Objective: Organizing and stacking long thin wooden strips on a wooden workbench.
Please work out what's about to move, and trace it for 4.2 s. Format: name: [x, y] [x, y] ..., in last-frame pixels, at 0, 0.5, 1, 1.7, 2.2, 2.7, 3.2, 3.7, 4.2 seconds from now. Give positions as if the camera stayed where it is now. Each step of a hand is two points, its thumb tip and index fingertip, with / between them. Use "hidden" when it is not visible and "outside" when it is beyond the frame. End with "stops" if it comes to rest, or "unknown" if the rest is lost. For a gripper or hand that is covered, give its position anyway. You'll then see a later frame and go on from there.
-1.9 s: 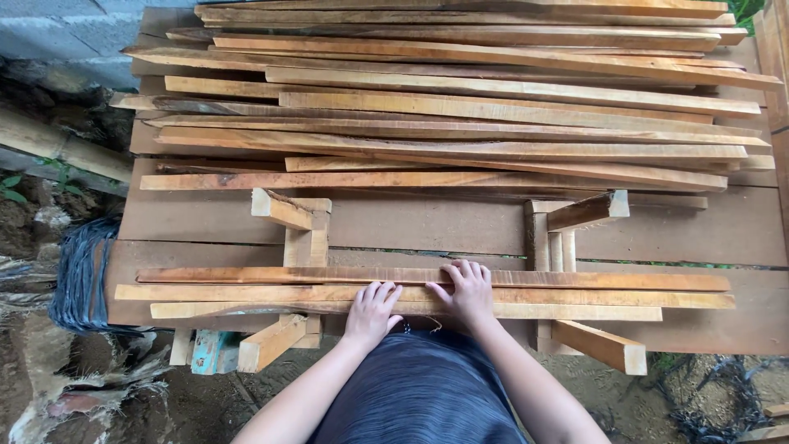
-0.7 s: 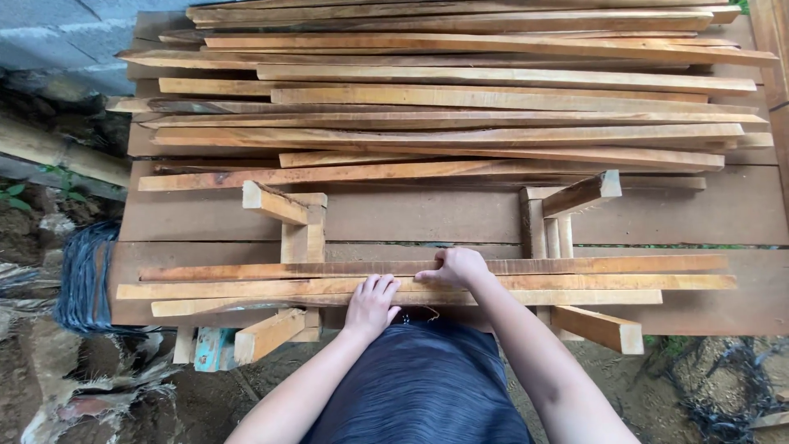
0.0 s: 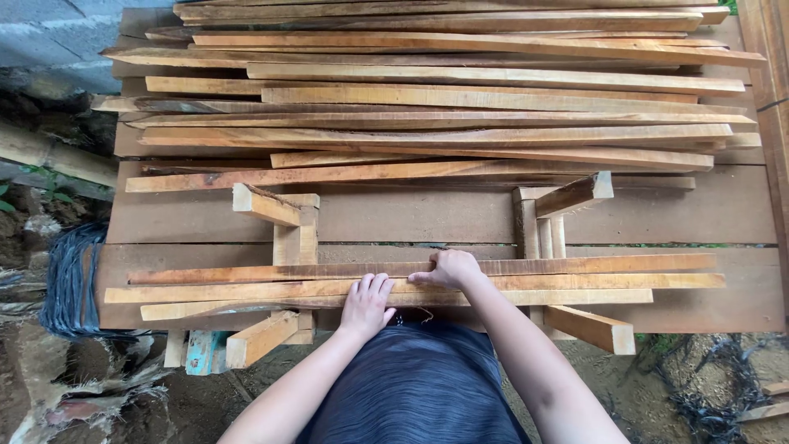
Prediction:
reddish-brown wooden strip: [423, 269] [424, 271] [435, 245] [427, 264] [417, 258] [414, 281] [420, 283] [416, 274] [420, 282]
long light tan wooden strip: [415, 286] [406, 278] [393, 228] stops
right hand: [410, 279]/[434, 271] [413, 290]/[434, 274] [430, 262]/[447, 247] [434, 281]/[438, 263] [421, 267]/[423, 251] [417, 281]/[425, 272] [412, 288]/[432, 287] [421, 281]/[426, 265] [411, 295]/[434, 287]

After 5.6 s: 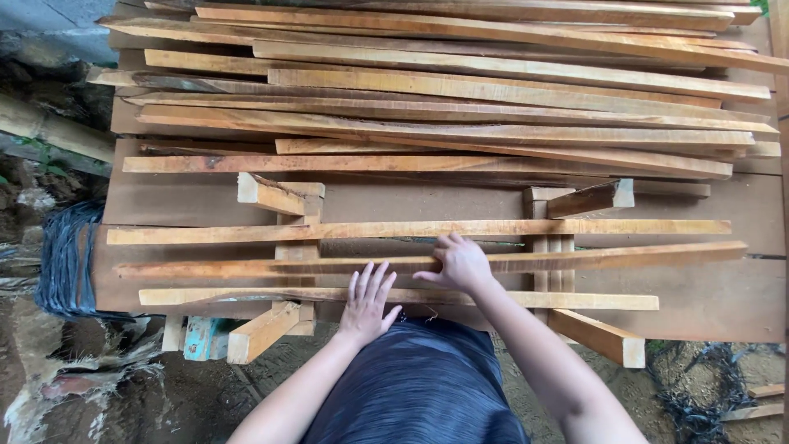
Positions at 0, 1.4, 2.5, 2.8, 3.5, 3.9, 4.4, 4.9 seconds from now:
long light tan wooden strip: [419, 228] [415, 285] [414, 287] [420, 286] [417, 284] [416, 284] [418, 283] [425, 285]
left hand: [398, 306]/[393, 273] [383, 308]/[388, 286] stops
right hand: [417, 272]/[436, 262] [411, 269]/[437, 266] [392, 278]/[419, 275] [394, 277]/[422, 274] [402, 280]/[425, 270] [407, 273]/[413, 256] [405, 271]/[420, 268] [408, 269]/[420, 264]

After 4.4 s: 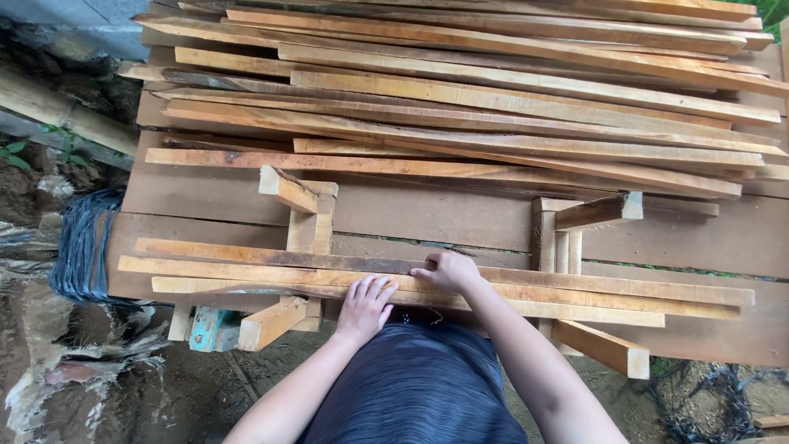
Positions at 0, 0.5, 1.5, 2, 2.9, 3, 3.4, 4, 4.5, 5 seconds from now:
wide pale yellow wooden strip: [530, 99] [530, 99] [530, 99] [530, 99] [511, 125] [510, 123] [509, 145] stops
long orange wooden strip: [512, 39] [512, 39] [512, 39] [512, 39] [512, 39] [512, 39] [512, 39] [478, 82] [456, 177] [456, 177]
left hand: [390, 306]/[396, 285] [391, 308]/[397, 286] [401, 309]/[399, 260] [401, 309]/[403, 257] [404, 118]/[392, 97] [405, 120]/[394, 97] [397, 84]/[385, 85] [388, 77]/[385, 61] [382, 71]/[376, 60] [390, 59]/[380, 50]
right hand: [415, 272]/[429, 270] [417, 269]/[430, 265] [411, 282]/[435, 274] [410, 278]/[435, 274] [497, 124]/[516, 110] [496, 122]/[515, 107] [512, 85]/[528, 87] [514, 89]/[519, 69] [504, 84]/[510, 72] [495, 72]/[504, 53]

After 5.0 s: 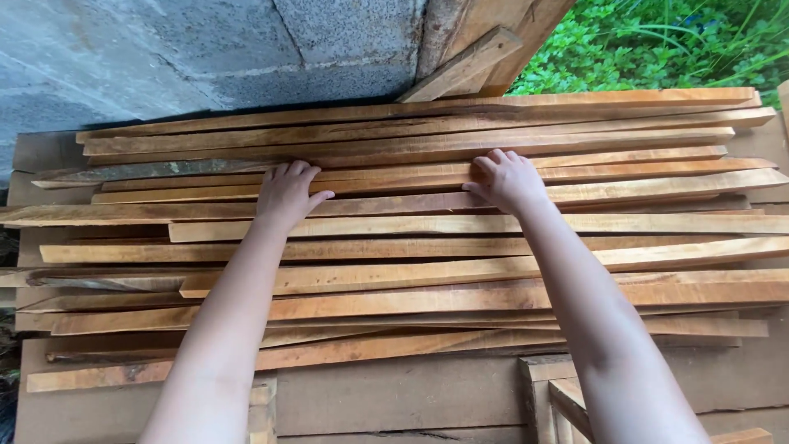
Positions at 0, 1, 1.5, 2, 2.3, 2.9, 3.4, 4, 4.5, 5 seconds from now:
golden tapered wooden strip: [425, 184] [421, 287] [424, 352] [407, 419] outside outside outside outside outside outside
left hand: [329, 191]/[317, 171] [339, 299]/[309, 269] [342, 354]/[323, 313] [314, 387]/[303, 357] outside outside outside outside outside outside
right hand: [468, 188]/[477, 160] [453, 297]/[480, 262] [467, 354]/[485, 318] [489, 388]/[507, 369] outside outside outside outside outside outside

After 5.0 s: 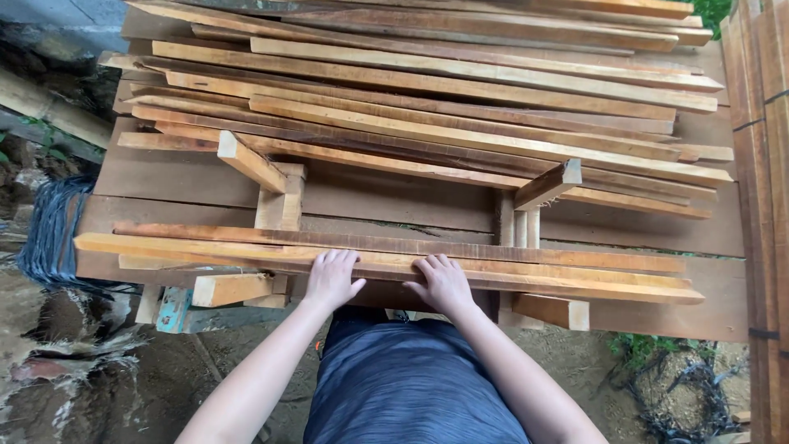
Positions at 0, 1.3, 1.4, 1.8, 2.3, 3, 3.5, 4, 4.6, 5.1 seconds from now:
long orange wooden strip: [432, 169] [432, 169] [432, 169] [432, 169] [414, 189] [399, 119] [384, 193] [390, 258] [387, 266] [389, 265]
golden tapered wooden strip: [392, 264] [389, 275] [392, 273] [396, 280] [388, 280] stops
left hand: [360, 282]/[356, 262] [375, 282]/[380, 270] [377, 281]/[381, 269] [394, 286]/[381, 281] [345, 172]/[346, 165] [354, 118]/[342, 90] [357, 189]/[328, 195] [356, 267]/[353, 248] [360, 283]/[355, 256] [359, 285]/[354, 258]
right hand: [411, 285]/[416, 266] [376, 253]/[406, 251] [377, 251]/[406, 251] [398, 241]/[405, 225] [433, 198]/[436, 183] [440, 145]/[444, 120] [401, 194]/[418, 191] [396, 271]/[405, 252] [398, 273]/[403, 257] [393, 278]/[406, 256]

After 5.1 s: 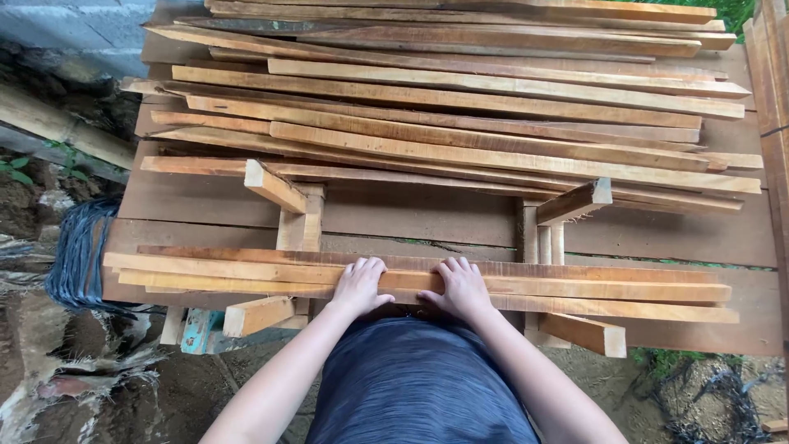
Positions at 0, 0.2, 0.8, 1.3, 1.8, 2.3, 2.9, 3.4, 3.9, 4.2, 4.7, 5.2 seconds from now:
left hand: [387, 301]/[382, 274] [390, 302]/[384, 274] [389, 303]/[383, 275] [387, 300]/[383, 260] [386, 298]/[381, 262] [387, 302]/[380, 270] [388, 300]/[381, 272] [389, 303]/[385, 272] [399, 305]/[402, 269] [399, 306]/[401, 272] [414, 297]/[403, 283] [408, 177]/[401, 147]
right hand: [423, 294]/[435, 272] [421, 295]/[435, 275] [420, 291]/[430, 274] [422, 285]/[428, 266] [421, 283]/[428, 265] [420, 291]/[428, 274] [418, 291]/[423, 272] [419, 280]/[430, 266] [409, 275]/[434, 266] [408, 274]/[434, 267] [416, 271]/[429, 270] [479, 178]/[499, 149]

